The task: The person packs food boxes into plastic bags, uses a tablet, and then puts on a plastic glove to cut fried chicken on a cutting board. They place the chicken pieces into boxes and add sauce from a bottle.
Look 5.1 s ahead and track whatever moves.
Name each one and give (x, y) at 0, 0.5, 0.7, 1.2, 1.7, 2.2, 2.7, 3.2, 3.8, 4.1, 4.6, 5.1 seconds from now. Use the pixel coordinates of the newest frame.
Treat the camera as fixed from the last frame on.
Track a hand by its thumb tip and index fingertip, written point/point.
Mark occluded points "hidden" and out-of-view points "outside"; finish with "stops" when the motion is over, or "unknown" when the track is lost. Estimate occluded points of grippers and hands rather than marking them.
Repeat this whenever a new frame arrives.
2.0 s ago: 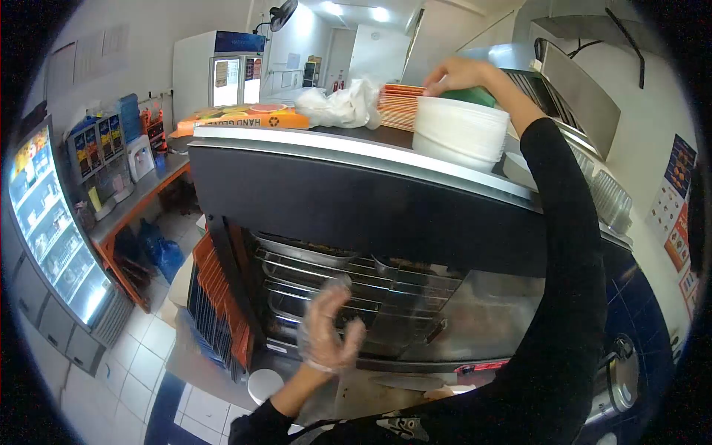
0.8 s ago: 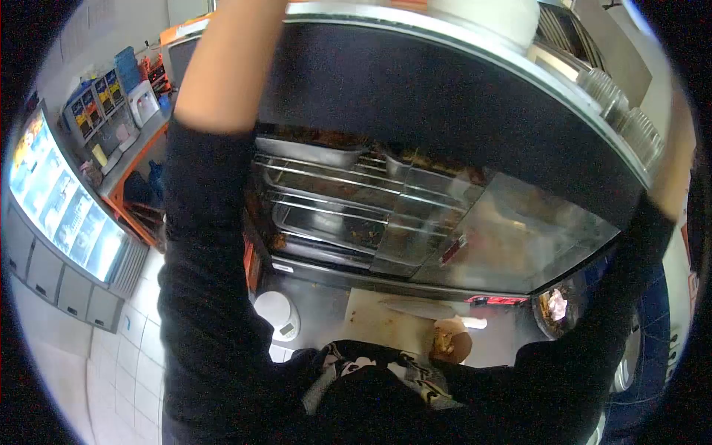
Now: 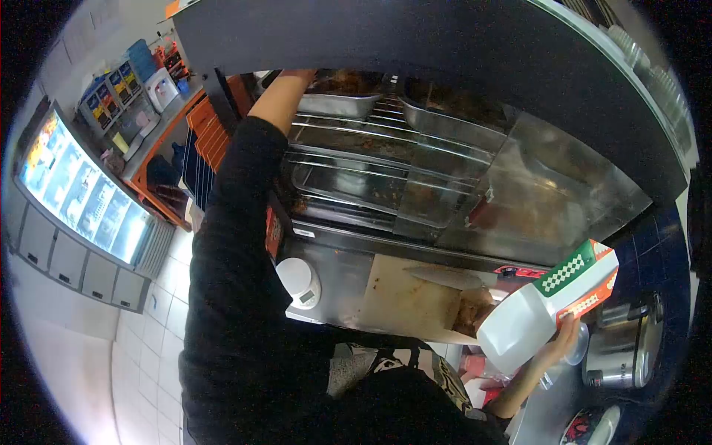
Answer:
white, orange and green food box: (547, 307) (538, 310) (537, 310) (455, 272) (423, 283) (421, 279) (415, 260) (411, 260) (408, 267) (409, 267) stops
handful of fried chicken pieces: hidden hidden hidden hidden hidden (314, 81) (292, 84) (311, 118) (380, 274) (381, 277) (381, 280) (382, 284)
left hand: (355, 53)/(343, 40) (347, 50)/(336, 40) (340, 55)/(330, 44) (335, 73)/(331, 58) (333, 76)/(326, 61) (327, 83)/(304, 67) (314, 75)/(289, 72) (332, 112)/(317, 105) (333, 154)/(337, 135) (299, 70)/(299, 61) (314, 54)/(305, 52) (330, 61)/(321, 56)
right hand: (571, 315)/(569, 304) (564, 316)/(560, 304) (561, 314)/(556, 301) (486, 280)/(479, 264) (455, 292)/(445, 280) (449, 291)/(440, 281) (436, 277)/(425, 269) (433, 275)/(426, 267) (430, 284)/(428, 273) stops

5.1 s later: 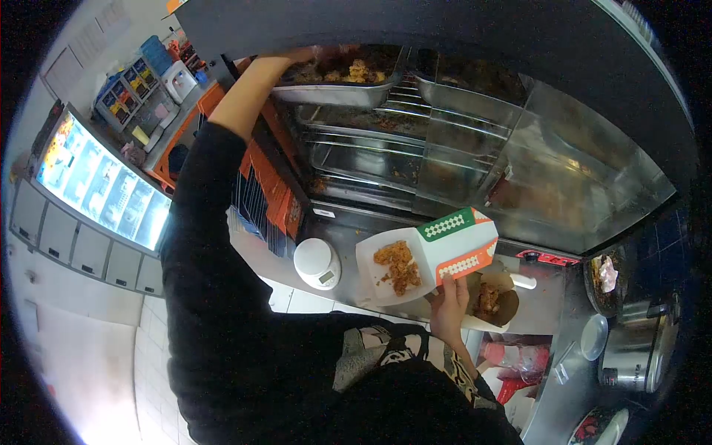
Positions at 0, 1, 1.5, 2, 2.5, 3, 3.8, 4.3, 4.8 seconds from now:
white, orange and green food box: (427, 255) (427, 260) (433, 263) (440, 263) (444, 268) (436, 264) (434, 278) (425, 279) (425, 279)
clear plastic glove: hidden hidden hidden hidden hidden hidden hidden (500, 282) (508, 262)
left hand: (338, 42)/(329, 39) (303, 80)/(305, 70) (308, 38)/(303, 38) (308, 39)/(302, 38) (310, 37)/(303, 36) (297, 81)/(289, 67) (374, 231)/(415, 242) (439, 306)/(454, 290) (494, 260)/(501, 236)
right hand: (448, 272)/(448, 258) (449, 278)/(447, 269) (451, 279)/(450, 269) (452, 278)/(453, 267) (454, 281)/(456, 273) (449, 278)/(449, 270) (437, 300)/(436, 291) (536, 264)/(540, 260) (524, 290)/(527, 275)

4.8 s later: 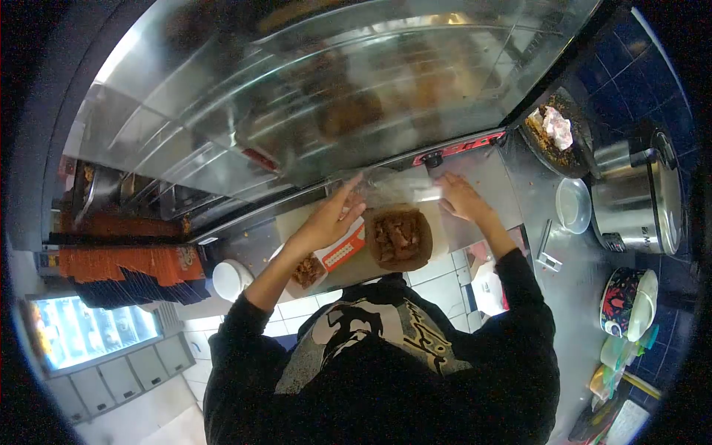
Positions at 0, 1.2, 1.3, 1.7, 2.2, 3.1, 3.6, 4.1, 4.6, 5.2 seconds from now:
white, orange and green food box: (329, 251) (329, 251) (329, 251) (329, 251) (329, 251) (308, 267) (527, 351) (578, 374) stops
brown paper box of chicken: (399, 238) (399, 238) (399, 238) (399, 238) (399, 238) (454, 305) (534, 432) (572, 426) stops
sauce squeeze bottle with green cap: hidden hidden hidden hidden hidden hidden (637, 353) (637, 353) (640, 346) (610, 417)
sliding glass warmer door: (245, 106) (245, 106) (221, 111) (151, 154) (124, 217) (329, 350) (329, 350) hidden hidden hidden
sliding glass warmer door with red handle: (395, 78) (395, 78) (364, 59) (394, 46) (404, 59) (453, 62) (453, 62) hidden hidden hidden
clear plastic glove: (395, 187) (347, 193) (347, 193) (347, 193) (347, 193) (347, 193) (347, 193) hidden hidden hidden
left hand: (361, 205)/(357, 171) (244, 177)/(207, 158) (249, 164)/(207, 146) (182, 195)/(147, 190) (144, 225)/(119, 220) (295, 258)/(296, 252) (519, 357)/(519, 345) (576, 379)/(578, 370) (561, 428)/(581, 412) (574, 419)/(575, 406)
right hand: (447, 199)/(441, 180) (498, 138)/(493, 119) (486, 105)/(492, 79) (467, 83)/(500, 48) (475, 93)/(505, 63) (472, 325)/(465, 319) (528, 442)/(527, 437) (583, 436)/(580, 436) (636, 342)/(637, 341) (615, 423)/(610, 413)

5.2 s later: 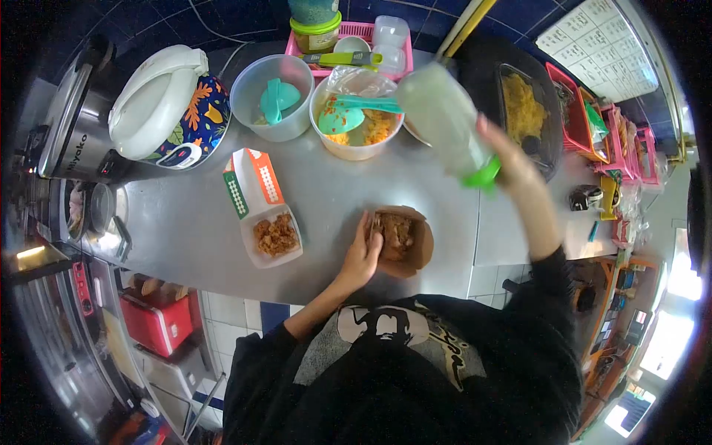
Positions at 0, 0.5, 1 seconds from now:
brown paper box of chicken: (399, 240) (413, 251) (413, 259)
sauce squeeze bottle with green cap: (447, 125) (475, 232) (476, 255)
left hand: (382, 234)/(366, 212) (387, 242)/(387, 219) (383, 243)/(382, 223)
right hand: (477, 113)/(448, 118) (447, 264)/(467, 224) (447, 270)/(470, 238)

